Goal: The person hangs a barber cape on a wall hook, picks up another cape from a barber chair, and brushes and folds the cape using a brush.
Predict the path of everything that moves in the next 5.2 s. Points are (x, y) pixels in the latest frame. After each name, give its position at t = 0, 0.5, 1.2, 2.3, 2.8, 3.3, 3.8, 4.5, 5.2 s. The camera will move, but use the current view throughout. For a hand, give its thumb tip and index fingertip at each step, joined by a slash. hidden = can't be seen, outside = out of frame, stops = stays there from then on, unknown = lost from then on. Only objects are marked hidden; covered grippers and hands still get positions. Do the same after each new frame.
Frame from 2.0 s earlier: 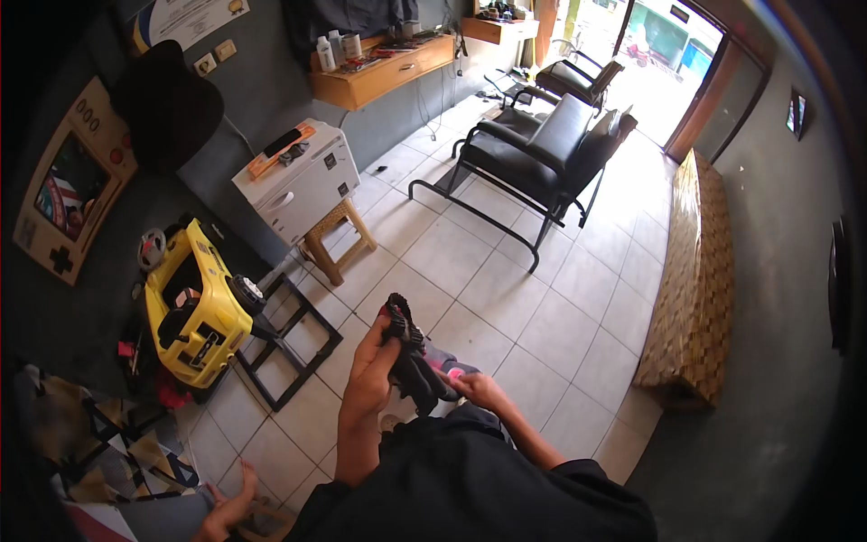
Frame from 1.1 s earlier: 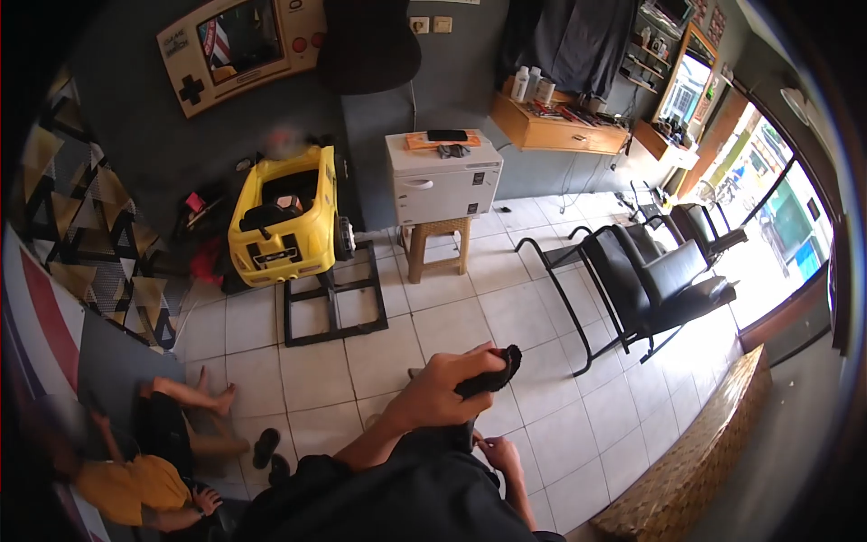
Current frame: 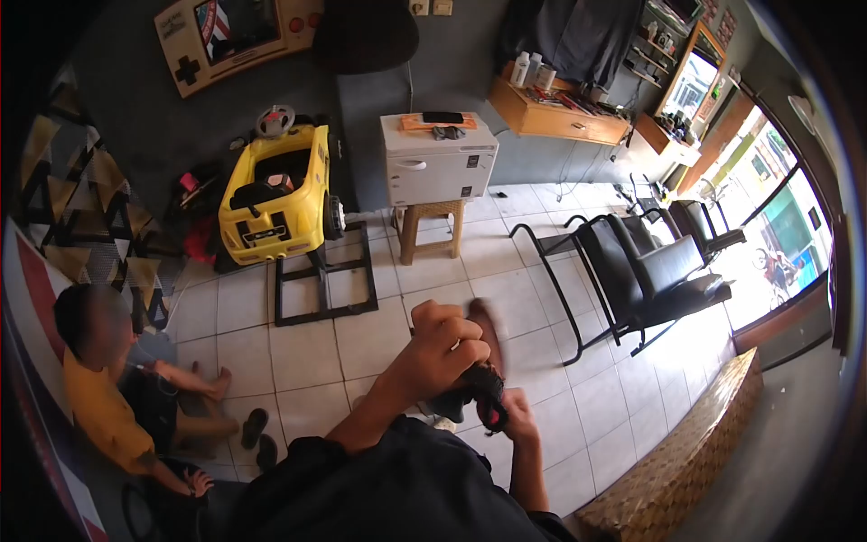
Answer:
patterned barber cape: (467, 393) (447, 400) (430, 394) (419, 328) (434, 335) (444, 327) (449, 314) (449, 340) (433, 366)
wooden long-handled brush: (488, 341) (465, 328) (453, 315) (444, 411) (504, 323) (488, 341) hidden hidden (465, 346)
left hand: (481, 364)/(480, 355) (471, 369)/(463, 361) (456, 364)/(441, 354) (441, 257)/(439, 244) (459, 266)/(478, 250) (460, 268)/(459, 251) (462, 224)/(482, 227) (461, 289)/(474, 247) (442, 395)/(449, 384)
right hand: (502, 391)/(491, 415) (499, 376)/(487, 394) (484, 366)/(471, 385) (445, 408)/(447, 420) (499, 370)/(483, 392) (497, 370)/(482, 373) (443, 417)/(449, 421) (439, 414)/(445, 421) (434, 406)/(447, 384)

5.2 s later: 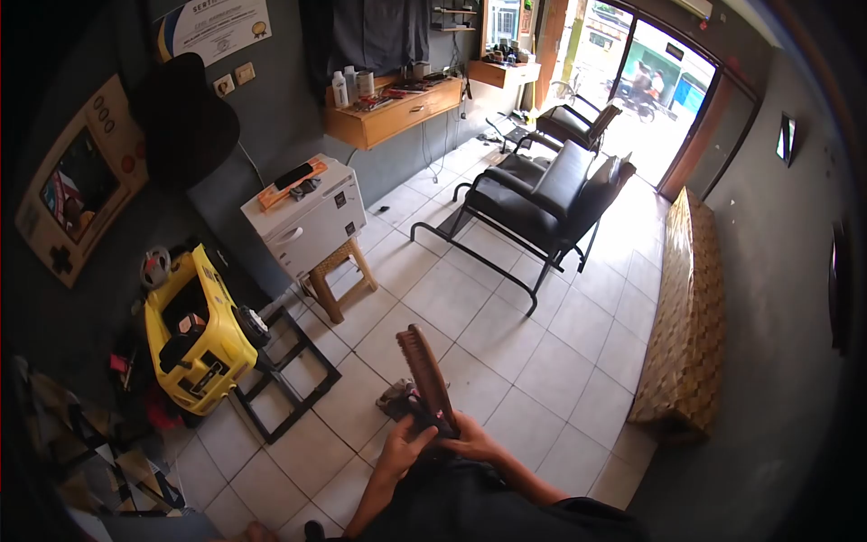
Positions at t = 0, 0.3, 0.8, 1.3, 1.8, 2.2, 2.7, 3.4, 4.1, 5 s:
patterned barber cape: (410, 411) (429, 425) (424, 429) (422, 367) (428, 383) (412, 408) (423, 404) (424, 427) (421, 431) (427, 439)
wooden long-handled brush: (425, 377) (415, 368) (482, 431) (514, 221) (466, 432) (520, 283) (481, 440) (484, 437) (472, 440) (486, 444)
left hand: (434, 429)/(433, 416) (402, 403)/(404, 397) (353, 491)/(350, 481) (286, 350)/(284, 312) (363, 485)/(362, 478) (295, 398)/(293, 379) (375, 524)/(374, 515) (390, 498)/(394, 500) (390, 506)/(391, 511) (383, 516)/(386, 517)
right hand: (434, 441)/(432, 416) (450, 421)/(448, 402) (515, 451)/(514, 448) (523, 295)/(529, 270) (509, 458)/(508, 454) (513, 329)/(509, 330) (507, 458)/(508, 456) (505, 461)/(502, 460) (503, 443)/(499, 448) (522, 462)/(523, 462)

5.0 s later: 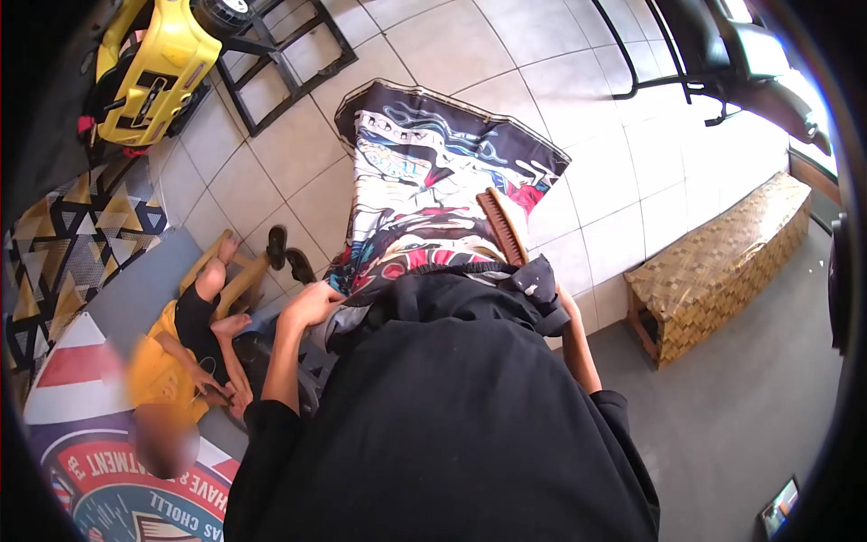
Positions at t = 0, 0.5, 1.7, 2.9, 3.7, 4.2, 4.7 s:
patterned barber cape: (436, 196) (414, 197) (349, 169) (375, 256) (369, 261) (351, 240) (383, 215)
wooden long-handled brush: (504, 230) (500, 218) (687, 77) (625, 168) (721, 227) (681, 192) (523, 207)
left hand: (339, 304)/(344, 301) (356, 290)/(354, 283) (236, 215)/(233, 205) (233, 227)/(225, 223) (172, 211)/(165, 215) (166, 199)/(165, 194) (303, 263)/(288, 262)
right hand: (529, 283)/(530, 281) (535, 265)/(538, 263) (609, 135)/(591, 135) (604, 275)/(608, 270) (643, 304)/(643, 300) (621, 285)/(622, 284) (526, 287)/(552, 274)

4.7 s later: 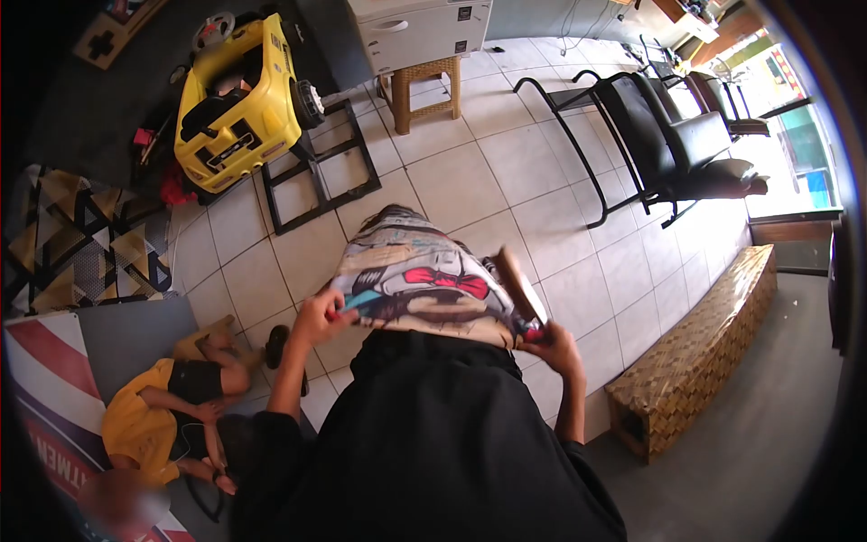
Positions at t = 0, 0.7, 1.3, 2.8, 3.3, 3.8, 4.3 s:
patterned barber cape: (423, 285) (415, 275) (376, 240) (562, 122) (595, 75) (609, 40) (631, 30)
wooden long-handled brush: (519, 287) (498, 208) (439, 171) (524, 53) (633, 57) (557, 153) (568, 93)
left hand: (352, 313)/(338, 312) (352, 272)/(354, 279) (405, 262)/(408, 261) (507, 78)/(513, 82) (603, 33)/(601, 19) outside outside
right hand: (523, 346)/(542, 337) (477, 271)/(474, 279) (417, 251)/(419, 244) (523, 100)/(538, 87) (618, 94)/(604, 99) (558, 183)/(544, 197) (567, 129)/(560, 128)

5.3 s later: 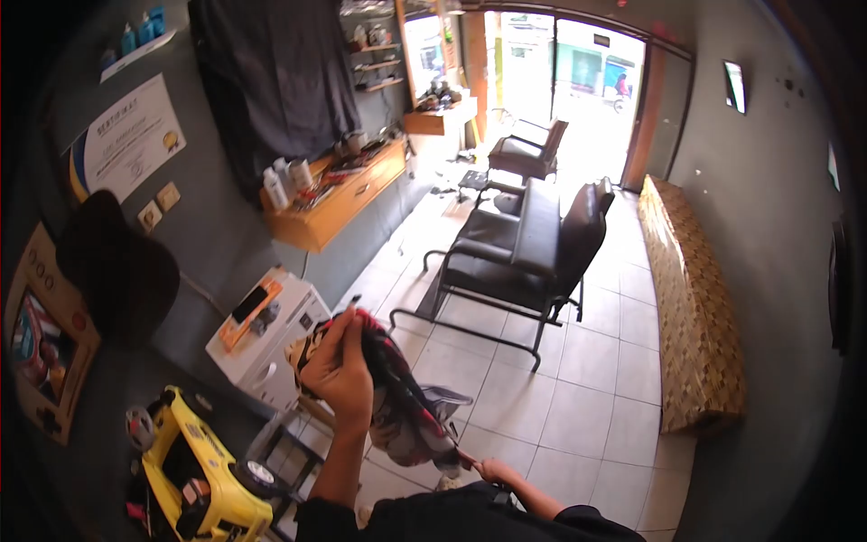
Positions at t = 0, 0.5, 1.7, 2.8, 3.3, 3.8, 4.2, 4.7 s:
patterned barber cape: (404, 406) (451, 455) (406, 440) (332, 447) (358, 494) (329, 517) (347, 495) (287, 486)
wooden long-handled brush: (461, 458) (441, 388) (467, 454) (373, 410) (434, 414) (438, 424) (441, 432) (438, 472)
left hand: (355, 323)/(348, 309) (418, 362)/(425, 360) (349, 403)/(337, 361) (339, 425)/(343, 431) (325, 431)/(335, 433) (286, 449)/(298, 450) (310, 426)/(318, 424) (239, 454)/(238, 437)
right hand: (472, 464)/(481, 471) (470, 429)/(460, 437) (484, 467)/(491, 475) (393, 455)/(389, 457) (448, 428)/(456, 447) (458, 472)/(460, 472) (442, 436)/(451, 454) (442, 472)/(446, 471)

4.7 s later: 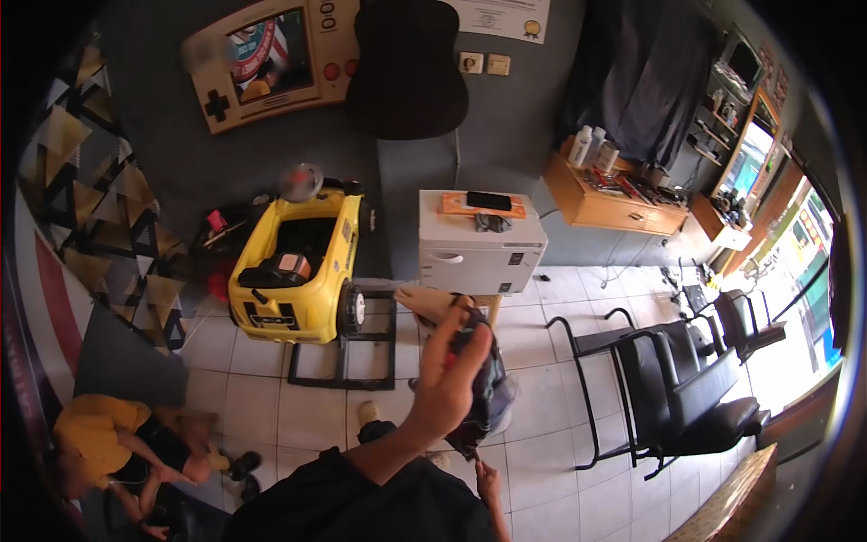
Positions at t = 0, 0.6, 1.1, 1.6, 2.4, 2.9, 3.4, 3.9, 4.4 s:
patterned barber cape: (481, 393) (411, 429) (264, 462) (324, 467) (231, 467) (198, 446) (167, 432) (211, 466) (205, 470)
wooden long-handled brush: (475, 458) (464, 380) (426, 478) (359, 479) (351, 444) (345, 415) (378, 483) (376, 467) (374, 439)
left hand: (479, 329)/(482, 312) (445, 379)/(442, 368) (273, 389)/(286, 388) (324, 432)/(331, 403) (217, 378)/(222, 350) (182, 375)/(182, 352) (146, 376)/(151, 353) (226, 430)/(232, 412) (186, 398)/(195, 396)
right hand: (479, 462)/(479, 464) (457, 434)/(444, 447) (427, 491)/(431, 497) (348, 497)/(356, 491) (323, 478)/(331, 477) (340, 461)/(339, 472) (393, 507)/(395, 498) (293, 474)/(297, 474) (370, 478)/(369, 486)

